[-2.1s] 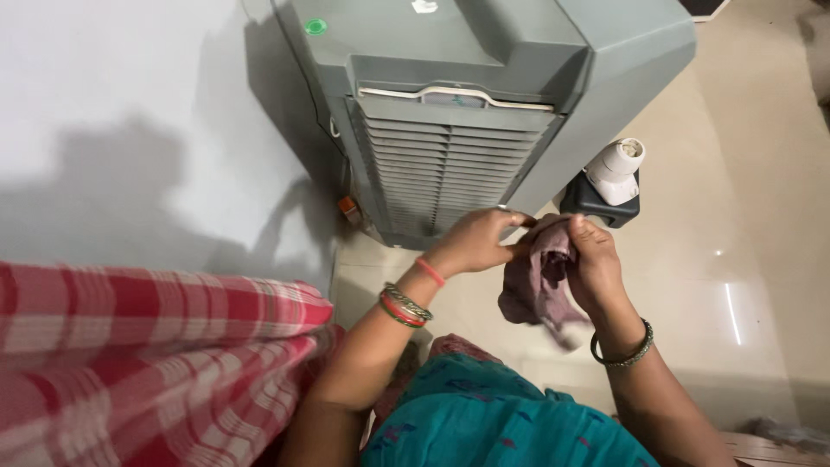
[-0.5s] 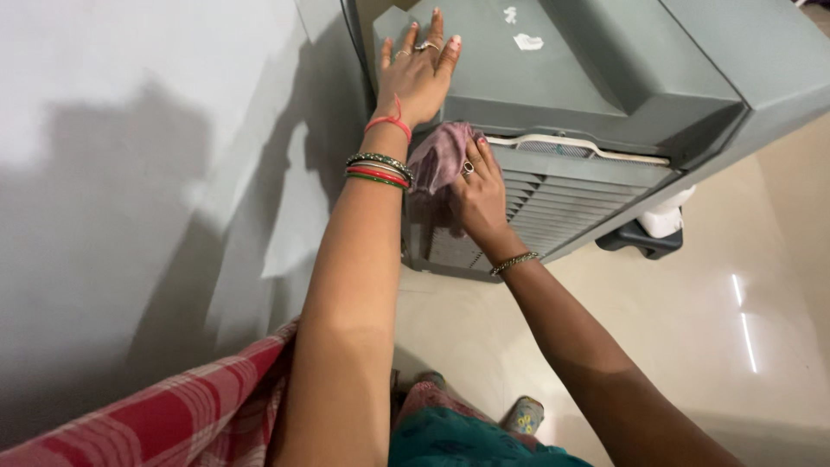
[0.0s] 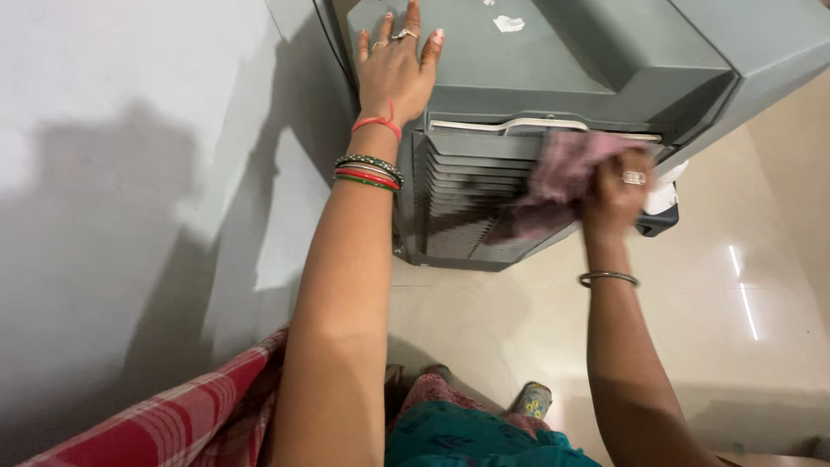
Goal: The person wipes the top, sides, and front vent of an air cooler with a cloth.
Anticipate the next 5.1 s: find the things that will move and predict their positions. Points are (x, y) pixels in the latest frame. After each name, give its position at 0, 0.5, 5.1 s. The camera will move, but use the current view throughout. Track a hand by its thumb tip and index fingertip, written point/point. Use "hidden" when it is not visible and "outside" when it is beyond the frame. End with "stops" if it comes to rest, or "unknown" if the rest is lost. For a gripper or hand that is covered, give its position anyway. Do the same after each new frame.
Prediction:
mauve cleaning cloth: (558, 179) (450, 168) (467, 215)
right hand: (583, 164)/(586, 147) (474, 186)/(472, 167) (475, 185)/(481, 179)

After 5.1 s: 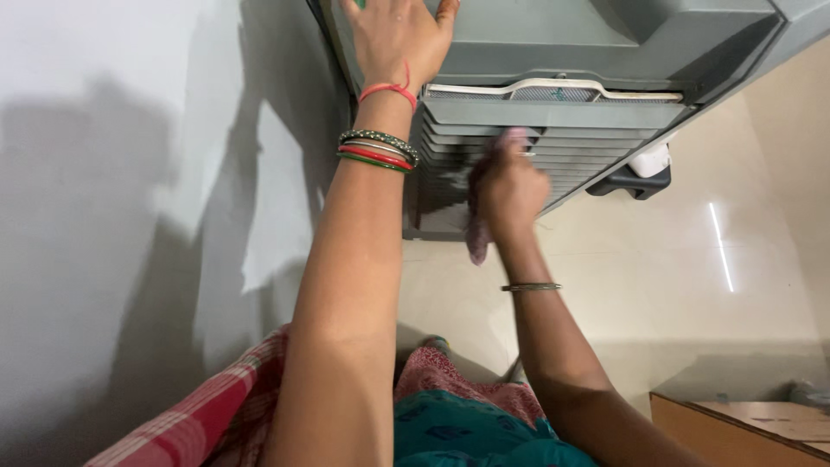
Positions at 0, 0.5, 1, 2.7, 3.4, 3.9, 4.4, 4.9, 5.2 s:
mauve cleaning cloth: (482, 195) (451, 216) (495, 194) (573, 199) (523, 192) (607, 180) (579, 195) (595, 200) (563, 192)
right hand: (491, 162)/(497, 155) (473, 178)/(468, 164) (511, 163)/(510, 157) (633, 151)/(633, 147) (566, 165)/(563, 153) (659, 147)/(664, 141) (649, 128)/(651, 126) (666, 142)/(664, 138) (598, 131)/(598, 128)

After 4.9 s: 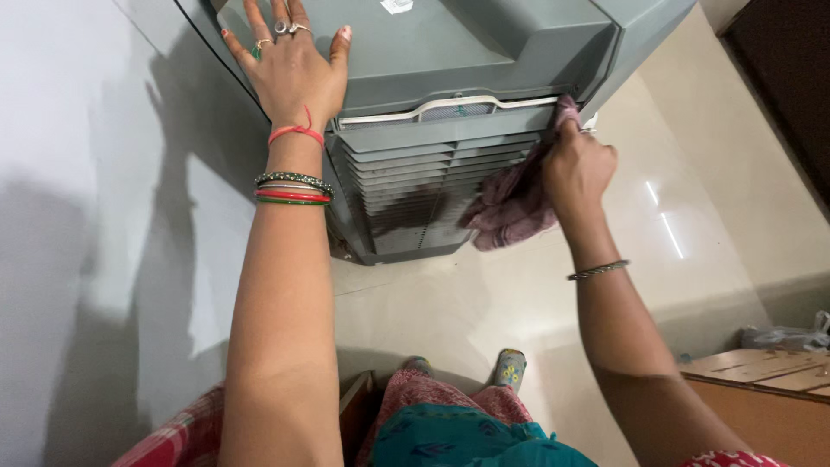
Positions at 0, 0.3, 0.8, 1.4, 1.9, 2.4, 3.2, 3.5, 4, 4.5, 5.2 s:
mauve cleaning cloth: (521, 197) (491, 195) (472, 190) (420, 183) (463, 190) (354, 229) (361, 226) (358, 204) (396, 199) (371, 211) (473, 179)
right hand: (568, 135)/(566, 132) (508, 135)/(508, 133) (495, 133)/(499, 132) (435, 145)/(430, 134) (491, 132)/(494, 132) (348, 158)/(351, 153) (355, 151)/(353, 141) (372, 159)/(361, 141) (425, 137)/(422, 128) (367, 143)/(359, 131) (498, 111)/(498, 109)

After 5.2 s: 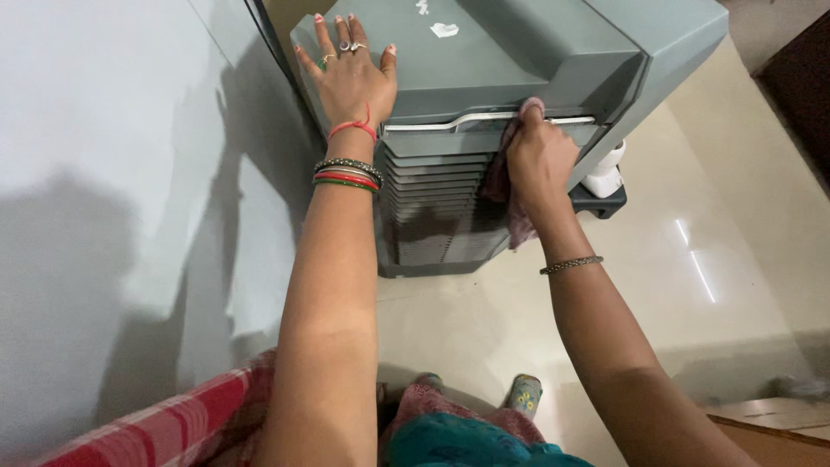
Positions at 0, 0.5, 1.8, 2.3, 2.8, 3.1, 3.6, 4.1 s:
mauve cleaning cloth: (506, 184) (507, 191) (559, 256) (599, 228) (610, 134) (584, 179) (560, 201) (545, 209)
right hand: (530, 121)/(530, 120) (569, 135)/(560, 122) (594, 228)/(573, 221) (651, 146)/(629, 158) (561, 162)/(579, 141) (591, 139)/(621, 100) (591, 157)/(596, 128) (584, 172)/(594, 139)

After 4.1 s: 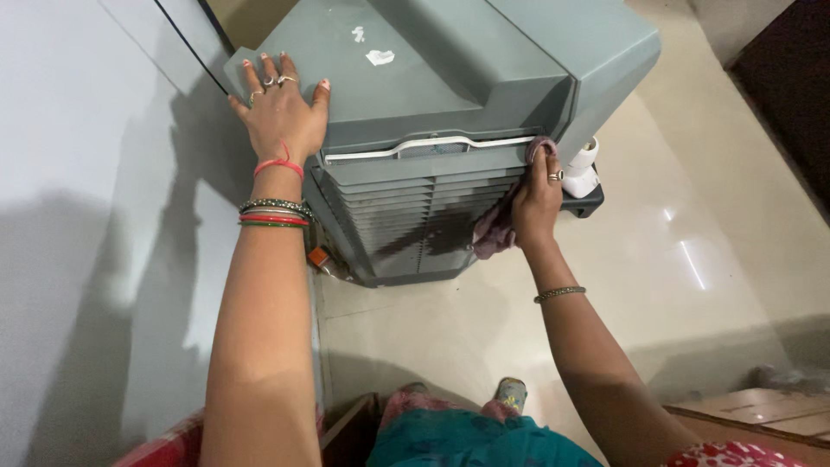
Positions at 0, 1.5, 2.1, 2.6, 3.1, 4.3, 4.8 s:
mauve cleaning cloth: (501, 218) (359, 260) (446, 230) (445, 232) (427, 232) (400, 251) (403, 253)
left hand: (321, 87)/(279, 57) (315, 80)/(270, 55) (309, 77)/(265, 54) stops
right hand: (534, 180)/(539, 147) (346, 203)/(337, 164) (369, 201)/(358, 159) (513, 175)/(511, 132) (353, 220)/(332, 190) (392, 207)/(402, 169) (439, 211)/(442, 172)

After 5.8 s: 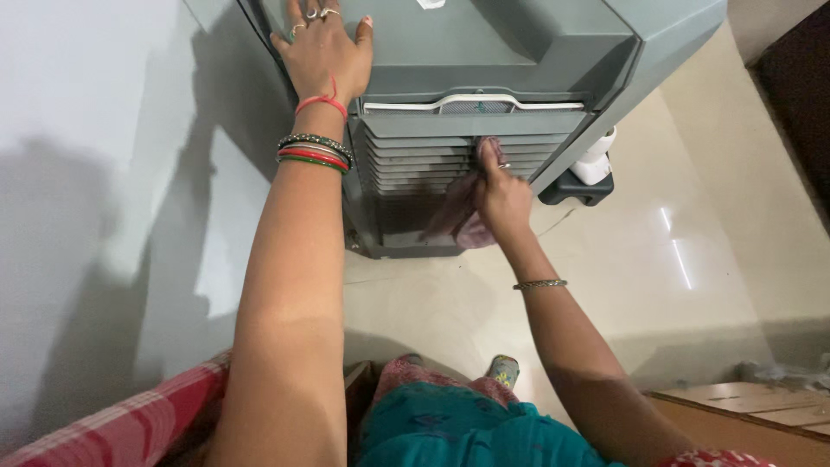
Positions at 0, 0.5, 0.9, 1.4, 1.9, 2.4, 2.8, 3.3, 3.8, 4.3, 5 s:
mauve cleaning cloth: (464, 210) (517, 218) (473, 225) (476, 244) (489, 237) (432, 221) (510, 236) (473, 228) (426, 220) (520, 212) (416, 230)
left hand: (362, 21)/(324, 3) (361, 30)/outside (362, 22)/(326, 12) (363, 22)/(325, 10) (363, 25)/(327, 12) (357, 21)/(323, 17) (360, 28)/(319, 6) (358, 21)/outside (351, 18)/(314, 5) (355, 19)/(324, 21) (354, 21)/(322, 22)
right hand: (484, 182)/(487, 139) (542, 174)/(569, 144) (478, 191)/(487, 154) (486, 185)/(490, 149) (503, 173)/(524, 140) (452, 176)/(465, 138) (538, 178)/(556, 141) (534, 174)/(553, 135) (449, 178)/(468, 137) (531, 174)/(543, 134) (442, 172)/(460, 130)

